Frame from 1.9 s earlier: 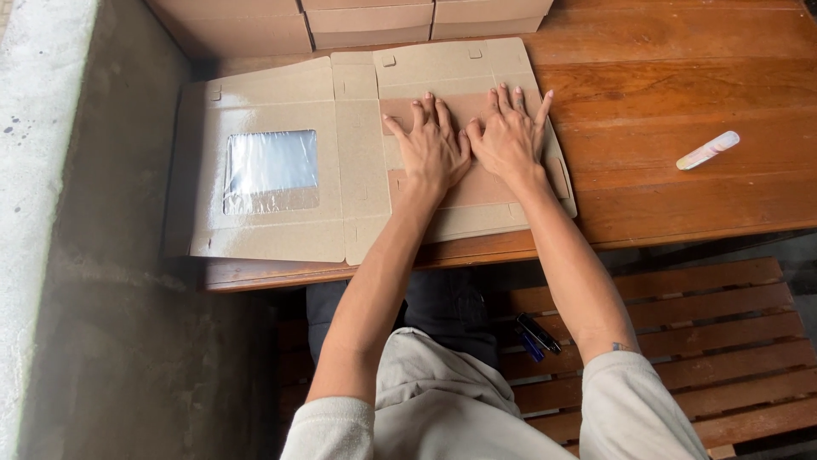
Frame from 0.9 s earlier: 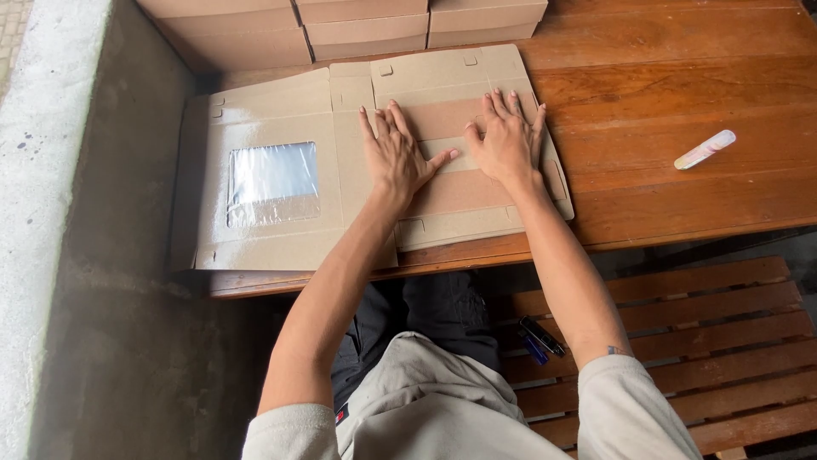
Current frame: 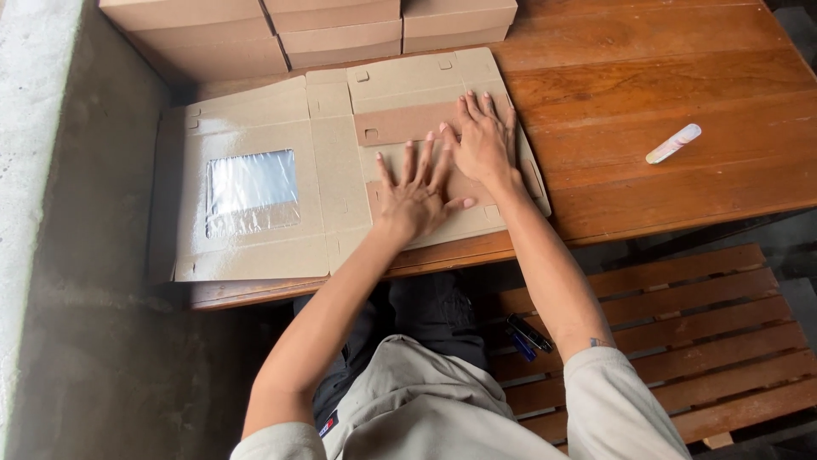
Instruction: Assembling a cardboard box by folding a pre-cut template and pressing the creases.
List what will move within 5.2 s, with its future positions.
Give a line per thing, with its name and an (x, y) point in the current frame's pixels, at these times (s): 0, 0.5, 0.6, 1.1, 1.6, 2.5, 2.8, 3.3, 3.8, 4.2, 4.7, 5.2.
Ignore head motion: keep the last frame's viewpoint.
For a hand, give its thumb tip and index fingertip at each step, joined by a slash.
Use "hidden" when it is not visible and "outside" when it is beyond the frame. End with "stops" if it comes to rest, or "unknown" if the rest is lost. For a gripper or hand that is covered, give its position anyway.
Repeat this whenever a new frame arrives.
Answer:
left hand: (476, 198)/(455, 146) (430, 218)/(401, 150) (428, 221)/(396, 148) (385, 231)/(359, 149) (362, 146)/(381, 135) (400, 128)/(387, 111) (368, 129)/(361, 106) (367, 132)/(353, 104) (359, 137)/(353, 113) (379, 120)/(371, 122) (422, 127)/(406, 128) (443, 136)/(450, 102)

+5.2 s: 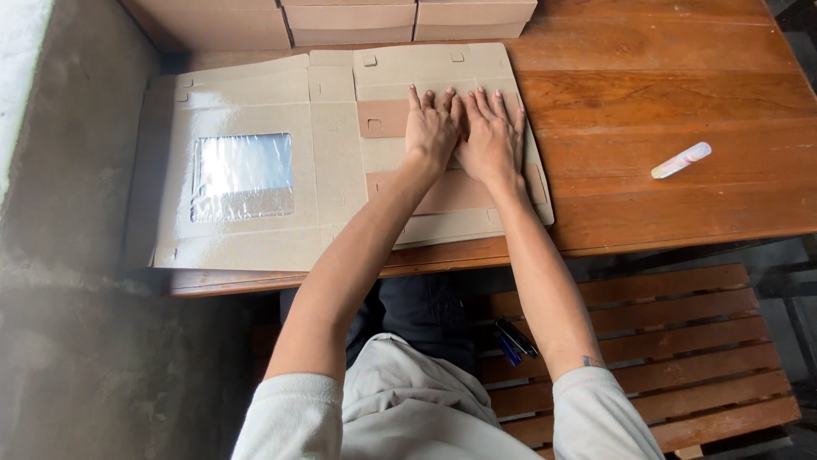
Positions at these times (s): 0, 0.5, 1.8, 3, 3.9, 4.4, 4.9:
left hand: (450, 135)/(459, 99) (413, 116)/(405, 88) (356, 109)/(362, 98) (430, 113)/(397, 111) (399, 87)/(386, 94) (439, 113)/(439, 112) (441, 130)/(437, 101)
right hand: (464, 135)/(469, 95) (451, 123)/(469, 98) stops

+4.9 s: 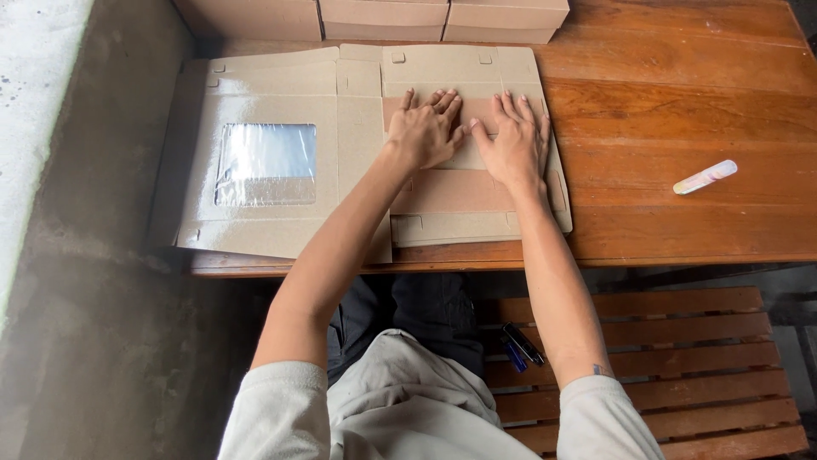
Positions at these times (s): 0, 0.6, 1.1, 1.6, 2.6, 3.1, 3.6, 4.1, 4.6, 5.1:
left hand: (460, 129)/(458, 100) (406, 114)/(399, 111) (431, 96)/(438, 85) (473, 133)/(462, 101) (285, 258)/(269, 227) (359, 238)/(352, 207) (500, 143)/(471, 112) (492, 155)/(483, 127) (507, 144)/(485, 110) (507, 142)/(508, 111)
right hand: (473, 121)/(493, 97) (473, 119)/(494, 96) (473, 121)/(494, 97) (474, 121)/(493, 97) (555, 91)/(535, 89) (551, 192)/(557, 196) (540, 193)/(560, 187) (543, 195)/(565, 191) (546, 187)/(568, 177) (546, 183)/(571, 165)

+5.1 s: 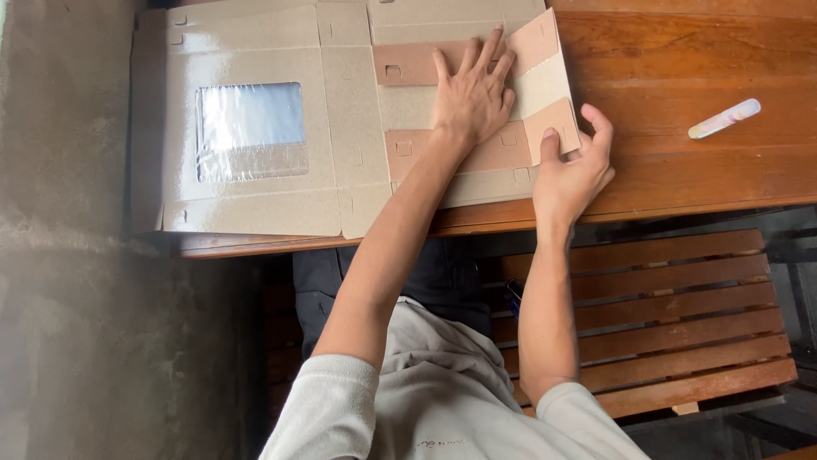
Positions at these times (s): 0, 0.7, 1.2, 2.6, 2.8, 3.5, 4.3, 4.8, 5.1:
left hand: (510, 88)/(510, 53) (529, 95)/(511, 52) (494, 171)/(491, 129) (475, 108)/outside (532, 53)/outside (527, 12)/outside (510, 36)/outside (542, 12)/outside (566, 5)/outside
right hand: (554, 133)/(583, 111) (536, 145)/(574, 110) (554, 137)/(584, 116) (544, 149)/(574, 110) (546, 149)/(576, 111) (544, 150)/(572, 113) (541, 150)/(544, 138) (544, 149)/(550, 137) (549, 149)/(601, 120)

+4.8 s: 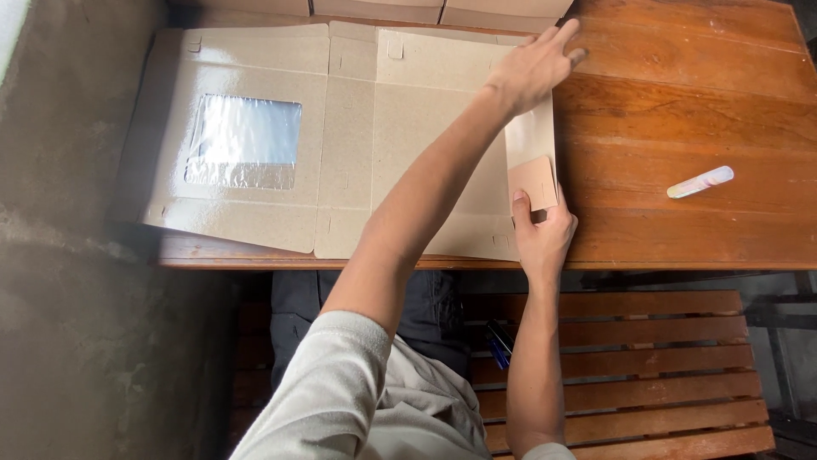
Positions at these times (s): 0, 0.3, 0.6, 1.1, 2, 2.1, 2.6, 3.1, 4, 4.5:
left hand: (531, 68)/(575, 50) (552, 65)/(587, 42) (541, 84)/(566, 85) (497, 62)/(530, 57) (495, 62)/(510, 53) (499, 58)/(517, 54) (521, 110)/(524, 106) (518, 129)/(514, 123) (496, 138)/(494, 95) (489, 137)/(496, 99)
right hand: (522, 192)/(529, 181) (528, 192)/(577, 171) (530, 190)/(570, 171) (528, 190)/(565, 177) (529, 191)/(549, 179) (529, 190)/(549, 179) (530, 190)/(552, 179) (521, 192)/(560, 169) (470, 181)/(489, 147) (482, 126)/(496, 106)

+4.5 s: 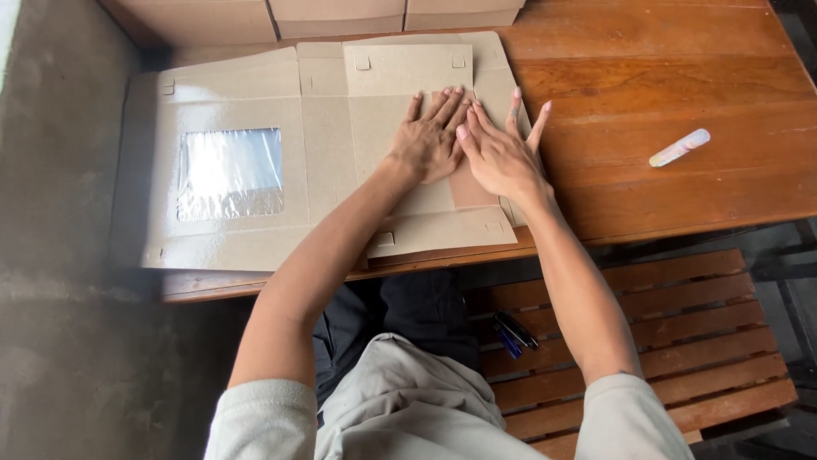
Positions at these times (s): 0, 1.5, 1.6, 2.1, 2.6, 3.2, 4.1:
cardboard box template with clear window: (329, 157) (325, 153) (324, 155) (325, 157) (324, 156) (307, 164) (310, 172)
left hand: (466, 135)/(468, 96) (468, 131)/(462, 90) (468, 131)/(461, 90) (468, 101)/(449, 65) (444, 91)/(445, 69) (292, 249)/(277, 194) (183, 248)/(197, 246)
right hand: (457, 126)/(469, 104) (455, 195)/(481, 148) (458, 204)/(483, 156) (481, 222)/(491, 188) (517, 168)/(523, 151) (518, 228)/(550, 178) (450, 277)/(461, 252)

